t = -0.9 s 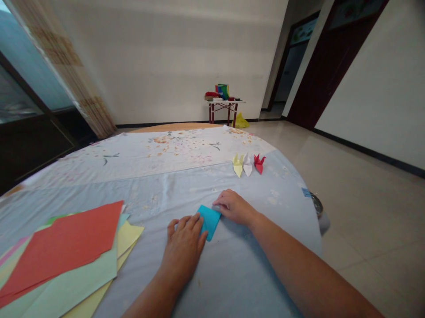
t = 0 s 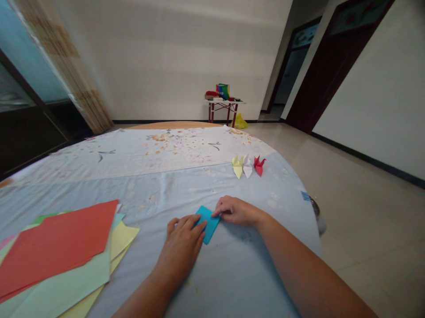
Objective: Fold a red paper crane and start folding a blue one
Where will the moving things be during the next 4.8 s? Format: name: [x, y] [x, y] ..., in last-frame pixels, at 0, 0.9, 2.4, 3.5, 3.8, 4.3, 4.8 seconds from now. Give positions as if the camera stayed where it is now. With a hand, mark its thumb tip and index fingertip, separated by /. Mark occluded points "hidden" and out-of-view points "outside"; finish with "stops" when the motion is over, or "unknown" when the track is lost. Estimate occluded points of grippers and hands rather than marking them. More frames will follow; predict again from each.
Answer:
left hand: [203, 233]/[210, 224] [203, 237]/[210, 234] [202, 247]/[214, 242] [195, 248]/[215, 239] [198, 249]/[215, 243] stops
right hand: [223, 217]/[211, 219] [212, 223]/[208, 217] [208, 225]/[210, 215] [206, 225]/[209, 214] [206, 225]/[209, 214] [205, 222]/[208, 214] [206, 217]/[209, 211]

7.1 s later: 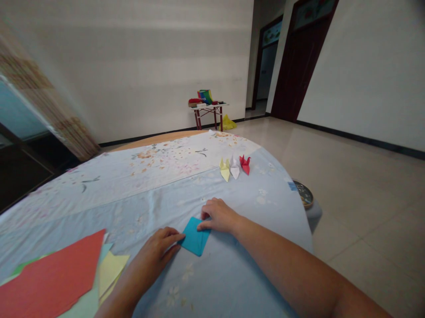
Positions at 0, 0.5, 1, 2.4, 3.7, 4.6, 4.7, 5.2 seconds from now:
left hand: [180, 245]/[188, 236] [180, 243]/[188, 236] [180, 244]/[186, 234] [181, 244]/[192, 235] [190, 238]/[190, 243] [189, 236]/[187, 233] [189, 239]/[188, 236] [197, 263]/[199, 239]
right hand: [197, 232]/[203, 219] [198, 232]/[203, 219] [197, 232]/[202, 222] [198, 236]/[194, 235] [199, 245]/[195, 244] [199, 243]/[189, 231] [198, 244]/[189, 231] [200, 236]/[191, 226]

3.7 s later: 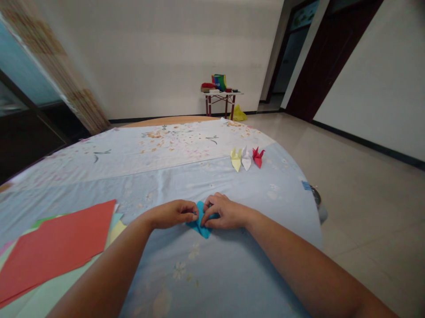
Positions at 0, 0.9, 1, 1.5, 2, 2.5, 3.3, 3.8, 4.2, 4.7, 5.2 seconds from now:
left hand: [199, 219]/[198, 224] [197, 217]/[195, 215] [197, 221]/[196, 218] [203, 244]/[206, 222] [202, 245]/[206, 222] unknown
right hand: [206, 228]/[202, 226] [206, 226]/[197, 214] [205, 226]/[197, 213] [207, 219]/[199, 208] [208, 215]/[202, 210] [208, 215]/[202, 210] [208, 215]/[202, 210] [206, 215]/[199, 214] [207, 216]/[199, 213] [206, 215]/[198, 215] [206, 215]/[200, 217]

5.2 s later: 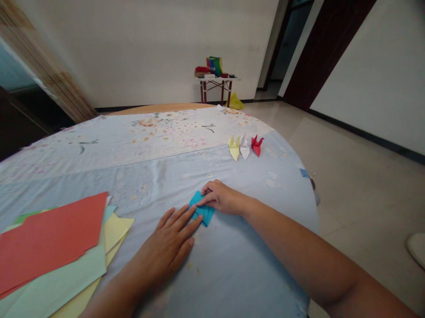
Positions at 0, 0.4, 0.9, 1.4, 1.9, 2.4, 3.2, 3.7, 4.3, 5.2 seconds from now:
folded blue paper: [202, 208] [201, 209] [202, 209] [202, 208] [201, 209] [202, 209] [202, 210] [200, 210] [202, 209] [193, 212]
left hand: [192, 241]/[205, 219] [194, 241]/[206, 220] [191, 244]/[209, 224] [189, 244]/[209, 225] [190, 245]/[209, 226] [189, 250]/[211, 233] [193, 242]/[206, 221] [187, 235]/[202, 215] [204, 237]/[209, 216] [191, 207]/[193, 207]
right hand: [204, 205]/[198, 207] [204, 205]/[198, 207] [204, 205]/[198, 207] [204, 205]/[198, 207] [203, 205]/[198, 208] [204, 205]/[198, 208] [204, 206]/[198, 208] [206, 205]/[196, 203] [207, 190]/[206, 191] [197, 206]/[204, 198]

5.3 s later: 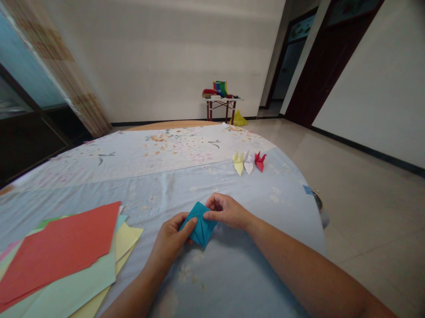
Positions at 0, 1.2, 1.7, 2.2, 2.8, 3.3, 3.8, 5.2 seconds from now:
folded blue paper: [200, 223] [198, 233] [202, 235] [203, 230] [204, 232] [204, 233] [203, 233] [201, 220]
left hand: [199, 219]/[200, 222] [198, 220]/[197, 217] [199, 218]/[199, 219] [203, 222]/[201, 216] [203, 222]/[202, 220] [202, 219]/[202, 221] [200, 219]/[200, 222] [189, 211]/[186, 203]
right hand: [204, 218]/[207, 210] [199, 222]/[200, 217] [202, 220]/[204, 216] [207, 221]/[201, 214] [204, 220]/[205, 218] [202, 220]/[203, 219] [201, 219]/[205, 220] [205, 207]/[205, 212]

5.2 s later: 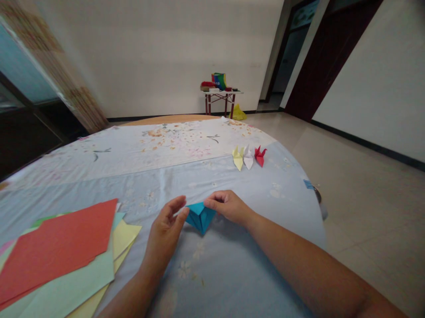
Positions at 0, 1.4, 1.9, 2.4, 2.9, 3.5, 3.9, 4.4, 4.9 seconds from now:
folded blue paper: [200, 216] [200, 220] [203, 222] [205, 224] [204, 224] stops
left hand: [188, 208]/[185, 200] [193, 212]/[187, 201] [196, 220]/[200, 209] [202, 231]/[207, 222] [208, 238]/[208, 225] [207, 241]/[210, 239] [202, 246]/[215, 234] [199, 245]/[214, 236] [196, 248]/[212, 239]
right hand: [204, 204]/[204, 208] [204, 210]/[205, 202] [211, 217]/[205, 209] [223, 223]/[210, 218] [216, 220]/[211, 216] [208, 220]/[207, 213] stops

